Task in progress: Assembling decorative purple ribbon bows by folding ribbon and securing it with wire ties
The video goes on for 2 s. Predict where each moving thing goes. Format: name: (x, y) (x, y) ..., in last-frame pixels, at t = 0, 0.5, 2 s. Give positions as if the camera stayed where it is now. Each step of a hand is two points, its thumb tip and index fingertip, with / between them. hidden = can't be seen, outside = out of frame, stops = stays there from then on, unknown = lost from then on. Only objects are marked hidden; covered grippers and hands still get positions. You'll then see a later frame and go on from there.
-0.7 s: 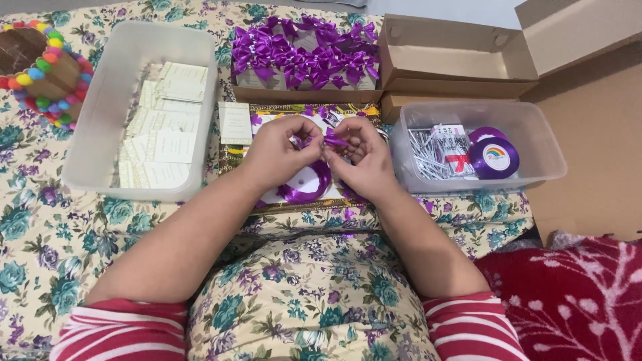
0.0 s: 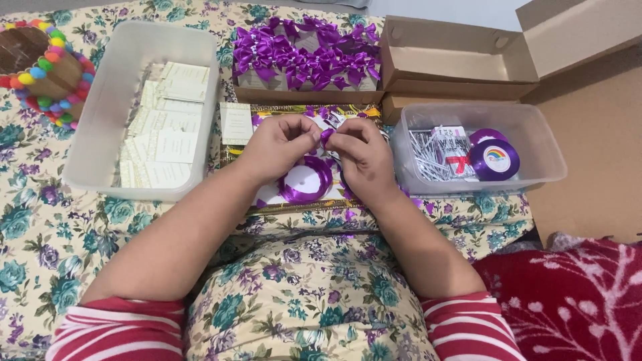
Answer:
right hand: (335, 137)/(325, 147) (333, 149)/(339, 146) (329, 151)/(332, 145)

